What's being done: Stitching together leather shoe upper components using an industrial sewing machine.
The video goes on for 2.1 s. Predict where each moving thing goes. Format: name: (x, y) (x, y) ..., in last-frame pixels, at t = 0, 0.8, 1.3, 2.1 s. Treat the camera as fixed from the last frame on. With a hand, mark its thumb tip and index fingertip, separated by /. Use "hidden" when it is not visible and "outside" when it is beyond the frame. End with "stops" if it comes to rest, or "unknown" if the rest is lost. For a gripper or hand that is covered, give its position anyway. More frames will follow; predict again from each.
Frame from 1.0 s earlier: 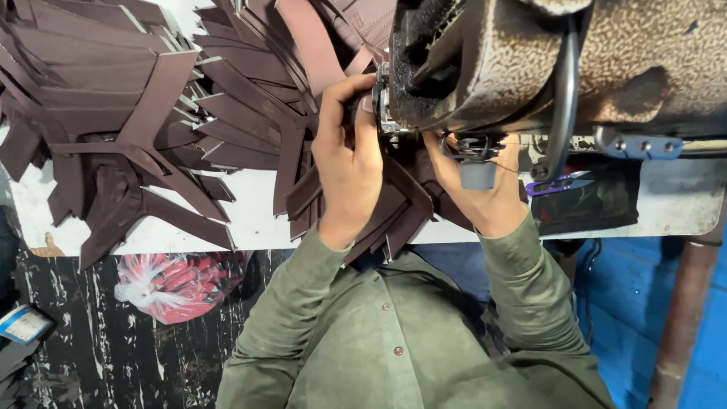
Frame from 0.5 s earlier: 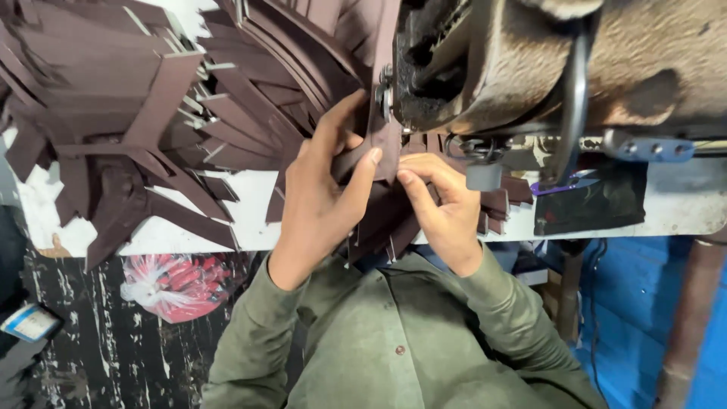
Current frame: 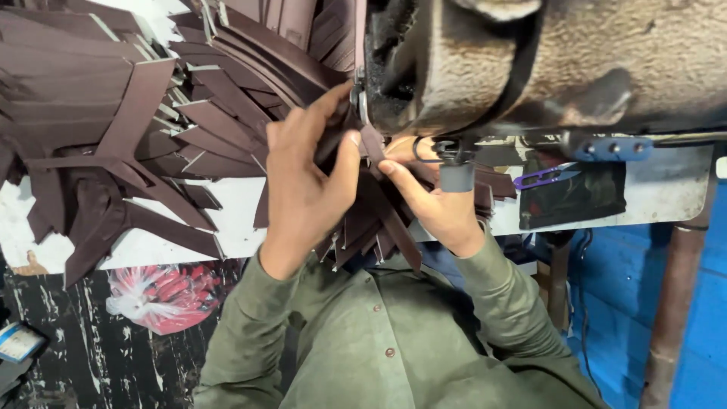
brown Y-shaped leather shoe upper piece: (373, 145) (362, 142) (409, 179) (347, 134)
left hand: (352, 134)/(344, 83) (358, 148)/(353, 142) (394, 178)/(383, 167) (345, 147)/(336, 104)
right hand: (386, 168)/(387, 163) (377, 158)/(374, 144) (430, 190)/(439, 167) (362, 229)/(372, 191)

